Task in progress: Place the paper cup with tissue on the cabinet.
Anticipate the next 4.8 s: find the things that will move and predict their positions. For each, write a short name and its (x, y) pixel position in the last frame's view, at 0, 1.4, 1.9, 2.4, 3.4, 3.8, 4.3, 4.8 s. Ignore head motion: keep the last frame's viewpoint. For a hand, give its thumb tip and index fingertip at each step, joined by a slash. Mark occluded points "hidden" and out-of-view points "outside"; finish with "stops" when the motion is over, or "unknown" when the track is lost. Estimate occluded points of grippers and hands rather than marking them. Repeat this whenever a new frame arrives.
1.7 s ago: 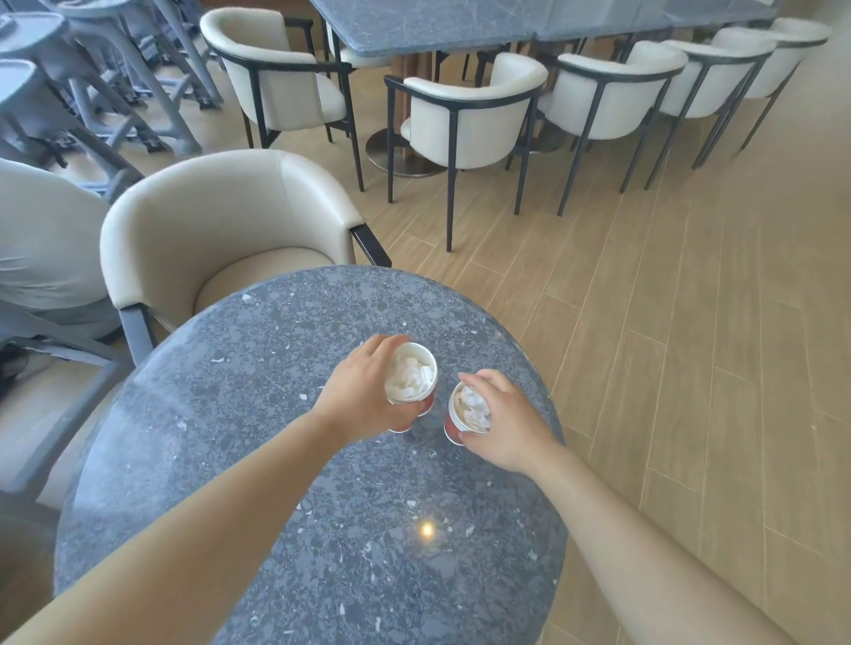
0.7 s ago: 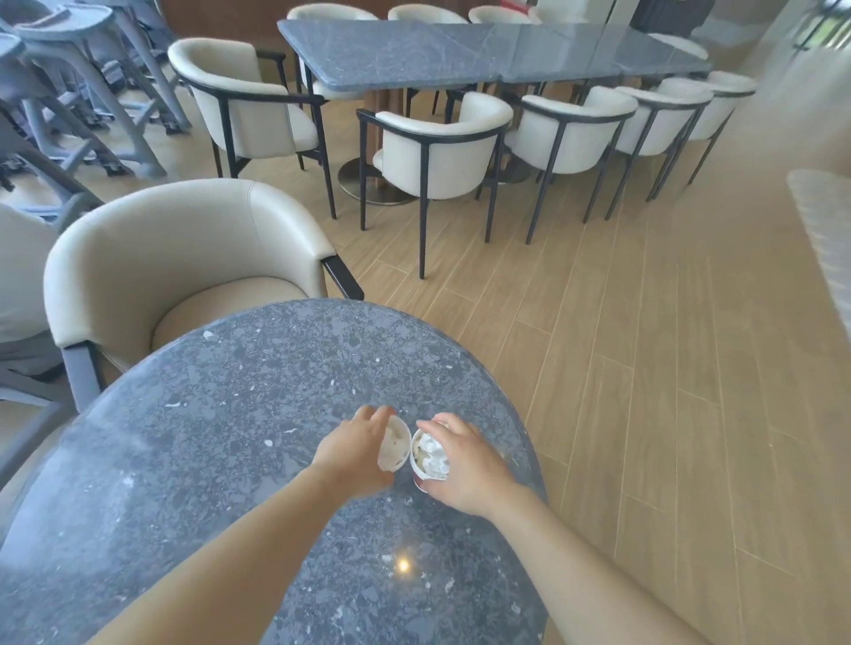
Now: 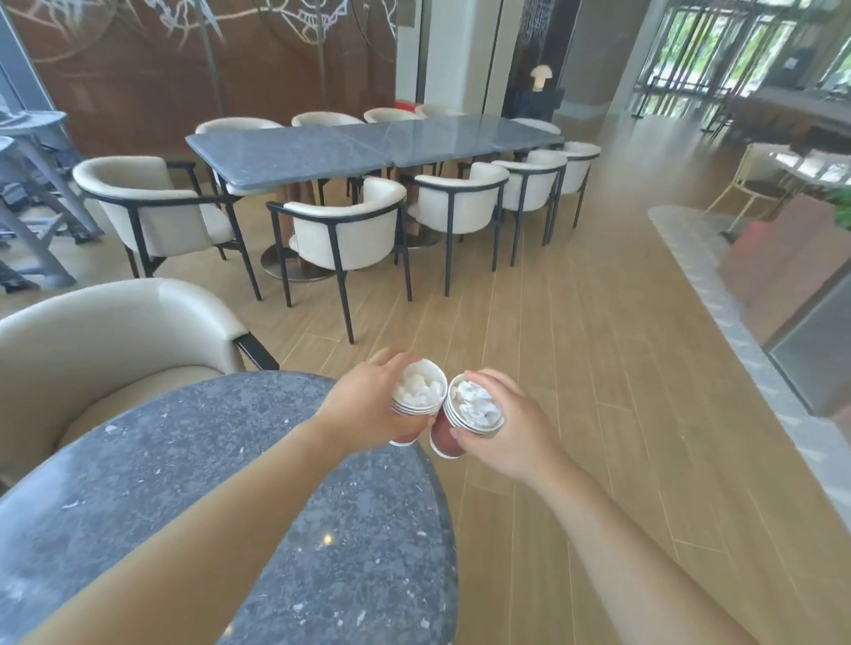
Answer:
stack of red paper cups with tissue: (416, 398) outside outside outside (698, 176) (691, 159) (665, 139) (654, 122)
stack of red paper cups with tissue: (467, 414) outside outside outside (716, 182) (707, 161) (680, 139) (665, 123)
left hand: (432, 423)/(423, 358) outside outside outside (705, 181)/(703, 170) (696, 163)/(695, 155) (670, 142)/(668, 136) (656, 126)/(657, 122)
right hand: (454, 433)/(461, 375) outside outside outside (710, 185)/(713, 179) (702, 165)/(704, 159) (675, 142)/(676, 138) (661, 125)/(663, 125)

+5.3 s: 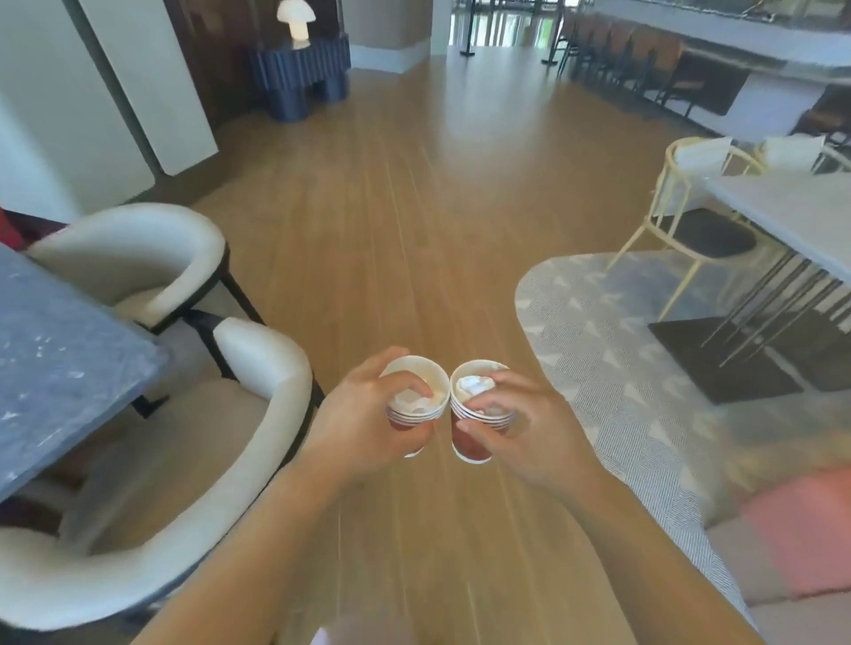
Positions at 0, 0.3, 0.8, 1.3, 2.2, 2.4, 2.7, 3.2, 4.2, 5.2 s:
stack of red paper cups with tissue: (414, 400) (385, 258) (373, 138) (343, 92) (311, 46) (304, 37) (290, 34) (287, 22) (279, 5) (276, 3)
stack of red paper cups with tissue: (480, 406) (425, 254) (397, 135) (363, 86) (325, 44) (317, 36) (301, 31) (296, 20) (288, 4) (283, 5)
left hand: (431, 429)/(430, 396) (399, 274)/(395, 255) (379, 145)/(376, 135) (349, 98)/(345, 90) (316, 51)/(314, 45) (309, 41)/(306, 35) (294, 38)/(292, 32) (290, 25)/(289, 20) (282, 6)/(280, 4) (279, 5)/(278, 2)
right hand: (458, 427)/(463, 412) (412, 266)/(413, 256) (389, 141)/(390, 138) (358, 90)/(358, 90) (322, 48)/(322, 45) (314, 40)/(315, 38) (299, 35)/(297, 32) (294, 24)/(293, 18) (286, 8)/(285, 1) (282, 7)/(281, 5)

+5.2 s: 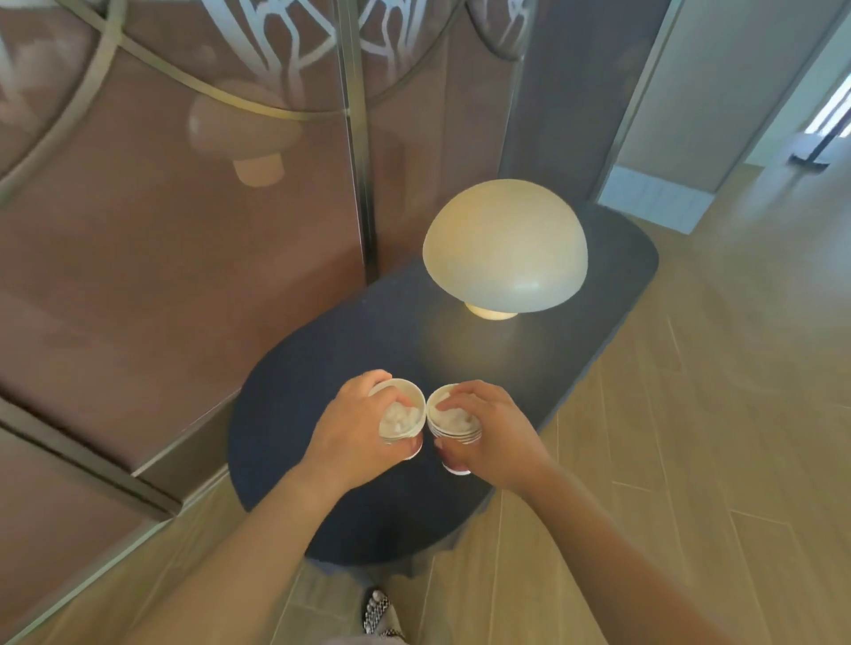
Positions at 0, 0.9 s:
stack of red paper cups with tissue: (400, 414) (368, 380)
stack of red paper cups with tissue: (453, 422) (409, 375)
left hand: (419, 436)/(415, 400) (373, 397)/(371, 369)
right hand: (436, 443)/(437, 406) (403, 393)/(400, 371)

